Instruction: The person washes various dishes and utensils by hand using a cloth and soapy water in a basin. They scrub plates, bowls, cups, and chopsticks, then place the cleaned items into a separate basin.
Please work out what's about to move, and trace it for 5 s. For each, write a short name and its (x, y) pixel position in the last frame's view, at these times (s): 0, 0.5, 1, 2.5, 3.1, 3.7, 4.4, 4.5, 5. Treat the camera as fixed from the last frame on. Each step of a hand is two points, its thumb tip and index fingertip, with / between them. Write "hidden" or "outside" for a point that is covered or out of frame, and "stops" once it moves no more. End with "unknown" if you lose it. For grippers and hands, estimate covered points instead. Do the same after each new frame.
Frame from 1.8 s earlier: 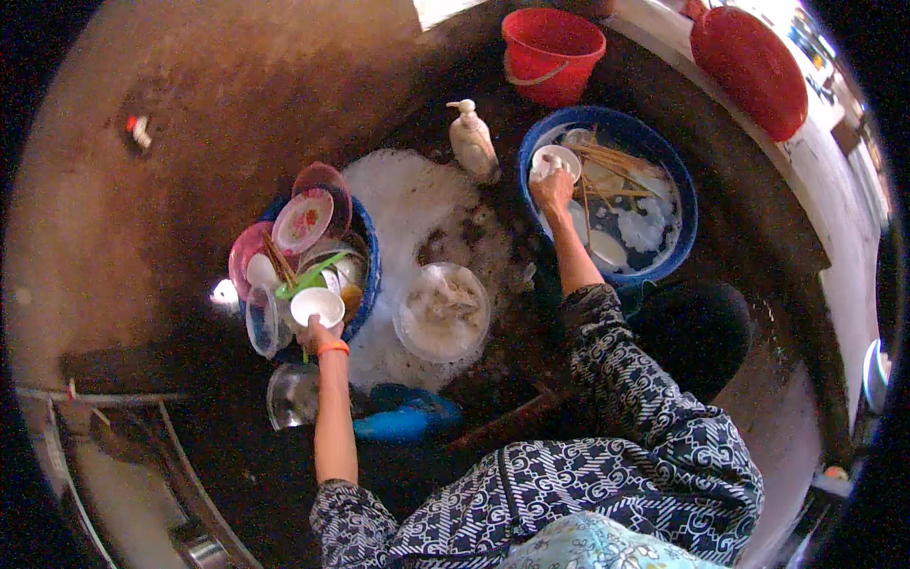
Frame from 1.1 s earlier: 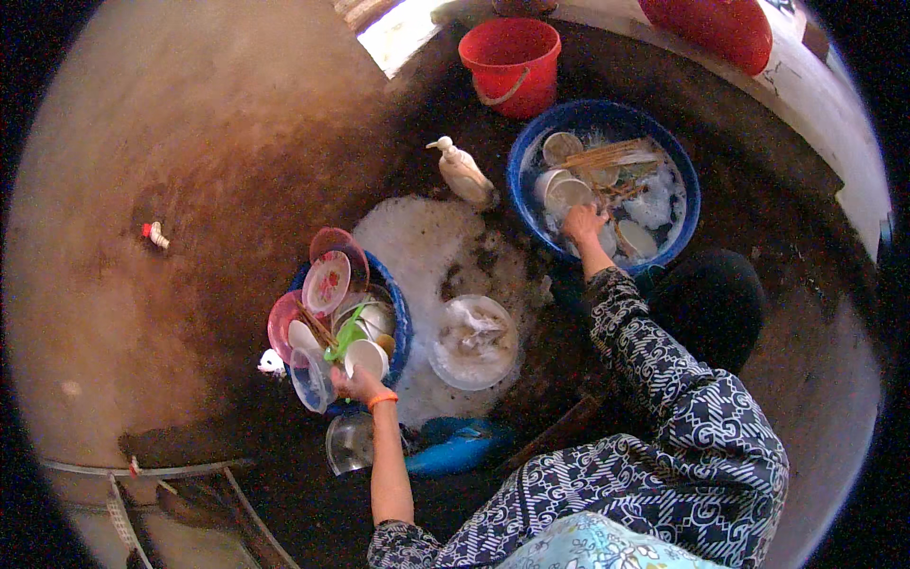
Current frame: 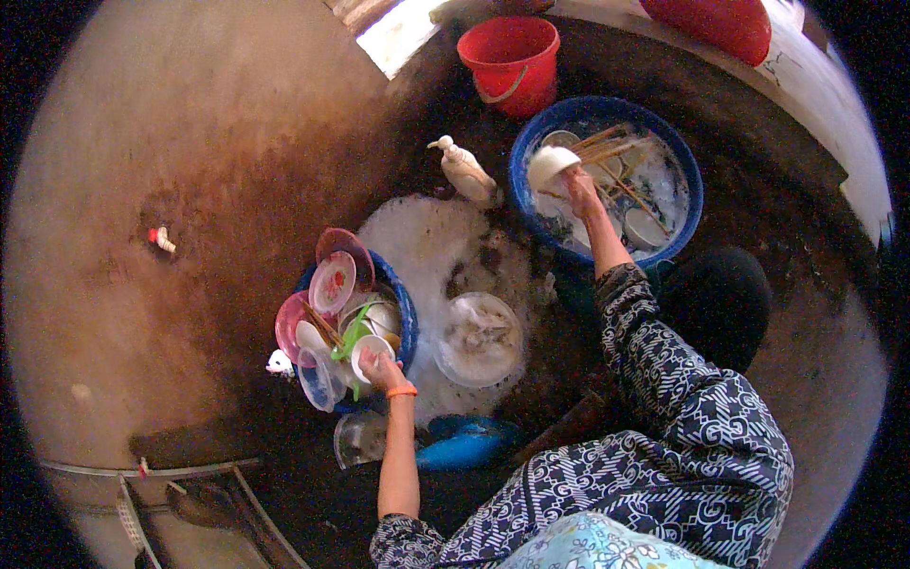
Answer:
small white bowl: (552, 166) (422, 215) (412, 322) (462, 323) (433, 308) (454, 315) (453, 318) (451, 321) (407, 293)
soapy white dishcloth: (485, 326) (485, 326) (487, 326) (422, 298) (458, 298) (378, 285) (385, 293) (401, 308) (444, 293)
left hand: (382, 353)/(366, 345) (410, 304)/(398, 287) (399, 335)/(396, 330) (450, 324)/(444, 314) (418, 313)/(408, 309) (432, 315)/(428, 305) (426, 315)/(433, 308) (420, 310)/(430, 309) (407, 297)/(385, 287)
right hand: (557, 165)/(557, 161) (425, 206)/(429, 216) (486, 345)/(477, 326) (432, 304)/(414, 294) (444, 301)/(440, 278) (376, 277)/(368, 257) (392, 301)/(373, 276) (426, 321)/(390, 307) (426, 297)/(424, 293)

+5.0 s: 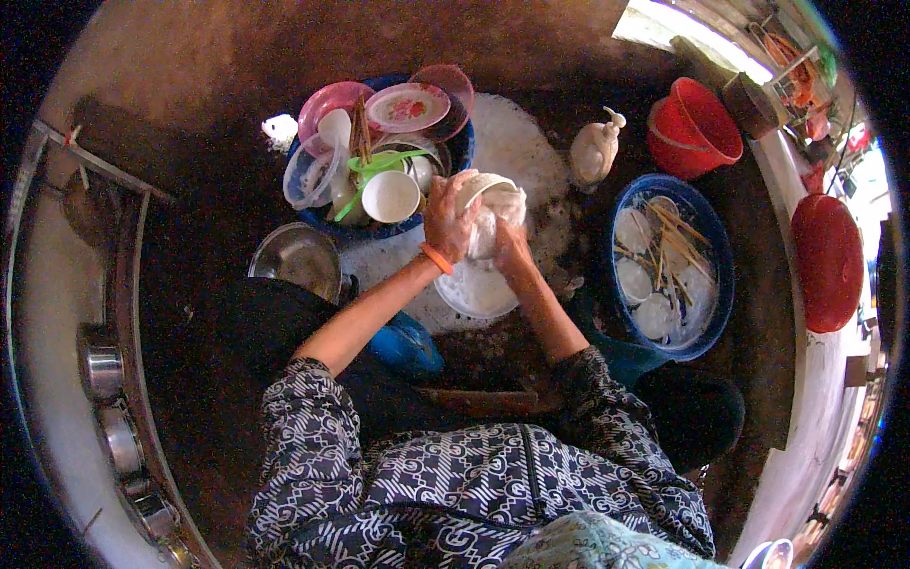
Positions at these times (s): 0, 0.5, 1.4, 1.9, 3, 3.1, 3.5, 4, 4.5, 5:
small white bowl: (485, 198) (477, 244) (471, 211) (478, 220) (430, 190) (440, 193) (455, 221) (436, 207) (462, 209) (483, 194)
soapy white dishcloth: (495, 219) (482, 210) (477, 201) (491, 206) (467, 212) (456, 217) (494, 206) (479, 202) (482, 188) (506, 190)
left hand: (481, 201)/(472, 174) (478, 225)/(481, 208) (462, 203)/(457, 199) (468, 212)/(470, 203) (438, 193)/(459, 186) (447, 203)/(473, 196) (473, 239)/(486, 216) (447, 213)/(461, 199) (447, 203)/(446, 182) (485, 202)/(486, 179)
right hand: (481, 209)/(477, 201) (483, 222)/(487, 195) (449, 236)/(456, 218) (464, 224)/(474, 203) (446, 230)/(464, 207) (430, 244)/(444, 215) (478, 193)/(471, 175) (477, 202)/(484, 179) (468, 196)/(473, 173) (495, 189)/(507, 179)

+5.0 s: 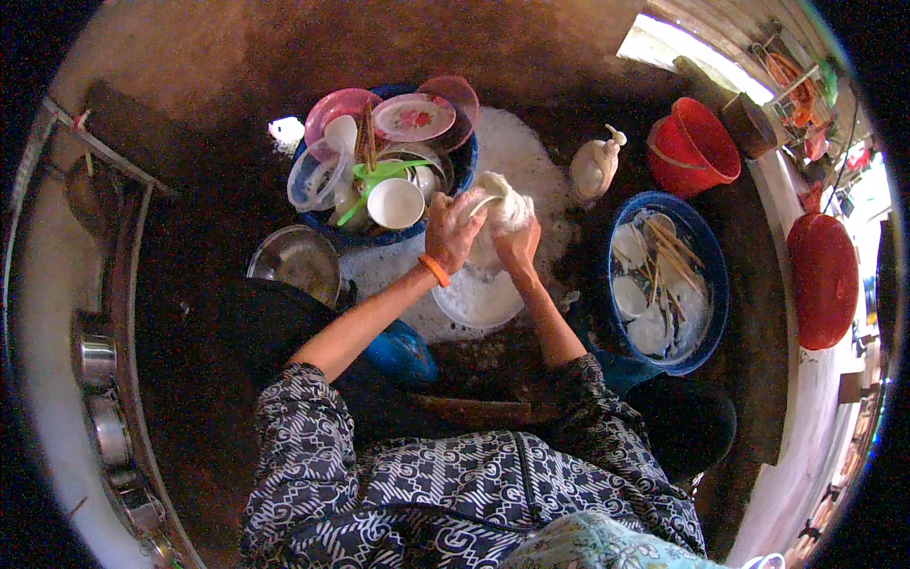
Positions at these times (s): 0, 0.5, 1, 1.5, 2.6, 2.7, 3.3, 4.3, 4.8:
small white bowl: (481, 209) (476, 252) (418, 182) (391, 198) (369, 218) stops
small white bowl: hidden hidden hidden (633, 283) (628, 306) (631, 304) (620, 305) (495, 214) (434, 256)
soapy white dishcloth: (503, 206) (489, 213) (485, 257) (503, 272) (503, 272) (503, 272) (503, 272) (503, 272) (471, 297)
left hand: (482, 218)/(484, 195) (475, 232)/(475, 217) (404, 179)/(394, 167) (372, 185)/(353, 169) (414, 194)/(410, 175) (415, 194)/(412, 175) (413, 203)/(409, 185) (463, 230)/(468, 222) (421, 250)/(420, 239)
right hand: (493, 205)/(506, 195) (486, 225)/(503, 212) (482, 269)/(488, 249) (633, 261)/(653, 271) (621, 274)/(626, 282) (618, 275)/(621, 283) (607, 278)/(608, 285) (514, 213)/(518, 205) (463, 309)/(458, 289)

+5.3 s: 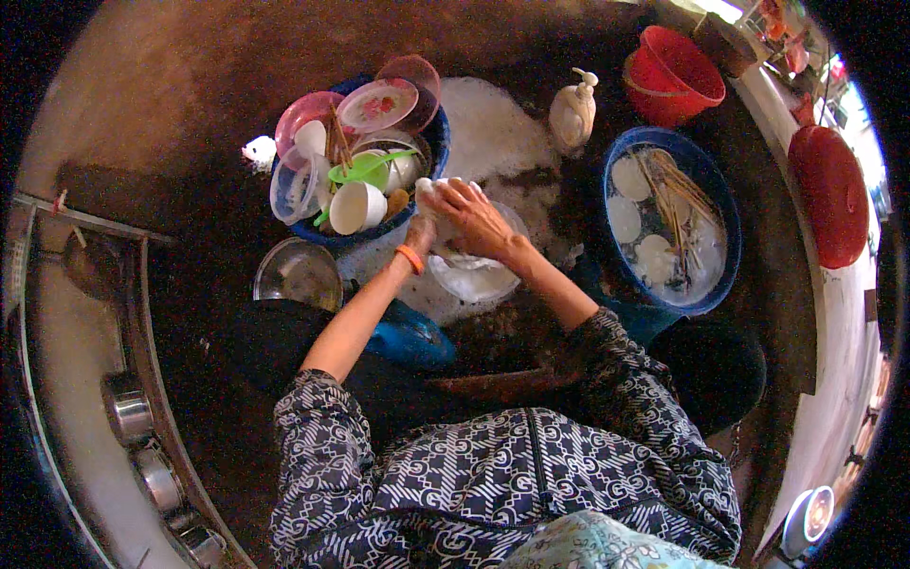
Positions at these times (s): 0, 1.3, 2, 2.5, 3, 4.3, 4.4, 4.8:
small white bowl: (444, 223) (468, 187) (462, 194) (444, 200) (449, 204) (453, 185) (445, 186) (455, 196)
soapy white dishcloth: (444, 198) (477, 213) (474, 205) (448, 225) (474, 215) (494, 181) (493, 175) (443, 189)
left hand: (438, 216)/(444, 210) (460, 194)/(451, 168) (456, 187)/(442, 172) (436, 180)/(432, 189) (438, 175)/(438, 182) (442, 186)/(436, 174) (434, 183)/(426, 169) (451, 181)/(452, 171)
right hand: (451, 227)/(429, 192) (468, 209)/(471, 198) (470, 213)/(489, 183) (450, 238)/(443, 224) (470, 221)/(464, 196) (486, 161)/(479, 159) (489, 155)/(482, 152) (458, 204)/(442, 159)

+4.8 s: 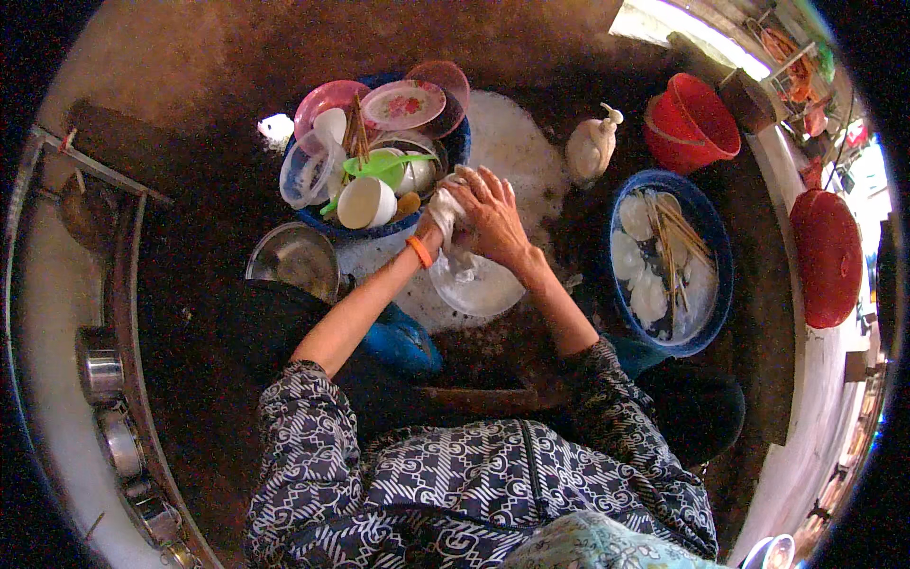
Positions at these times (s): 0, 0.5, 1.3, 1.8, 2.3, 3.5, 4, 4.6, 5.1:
small white bowl: (458, 216) (484, 209) (480, 211) (474, 221) (435, 190) (461, 230) (431, 184) (407, 174) (363, 199)
soapy white dishcloth: (451, 212) (486, 227) (484, 232) (481, 209) (478, 203) (481, 195) (446, 216) (486, 258) (489, 269)
left hand: (456, 201)/(458, 191) (483, 211)/(472, 184) (474, 218)/(467, 187) (467, 225)/(469, 209) (436, 182)/(424, 168) (447, 205)/(455, 207) (442, 209)/(454, 195) (404, 193)/(402, 187) (360, 204)/(361, 206)
right hand: (462, 227)/(454, 181) (463, 235)/(475, 212) (462, 236)/(470, 216) (479, 225)/(495, 203) (467, 218)/(473, 190) (484, 204)/(487, 190) (446, 229)/(454, 205) (480, 233)/(483, 226) (636, 239)/(649, 244)

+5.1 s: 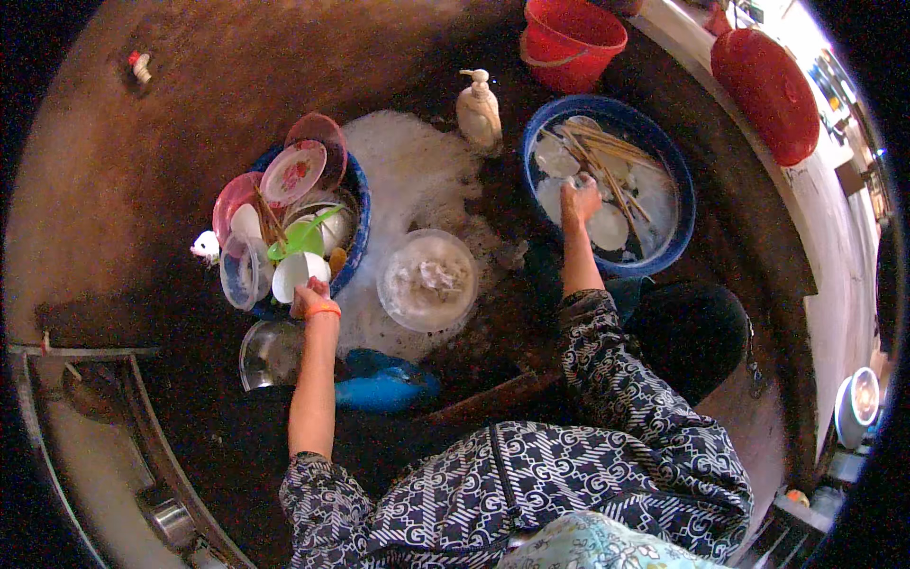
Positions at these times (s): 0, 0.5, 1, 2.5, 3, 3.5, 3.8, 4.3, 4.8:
small white bowl: (607, 228) (595, 221) (586, 235) (383, 255) (369, 268) (396, 275) (398, 275) (388, 239) (393, 246)
soapy white dishcloth: (438, 275) (438, 275) (438, 275) (438, 275) (430, 292) (384, 257) (395, 253) (416, 258) (410, 247)
left hand: (301, 281)/(303, 281) (318, 265)/(317, 264) (333, 274)/(334, 272) (389, 278)/(380, 253) (357, 270)/(349, 257) (380, 261)/(381, 253) (387, 258)/(391, 252) (393, 245)/(378, 220) (386, 251)/(377, 228)
right hand: (566, 179)/(582, 178) (564, 217)/(572, 214) (555, 221)/(560, 223) (402, 248)/(402, 234) (431, 300)/(423, 282) (390, 259)/(380, 230) (400, 273)/(376, 238) (400, 260)/(401, 238) (399, 247)/(402, 238)

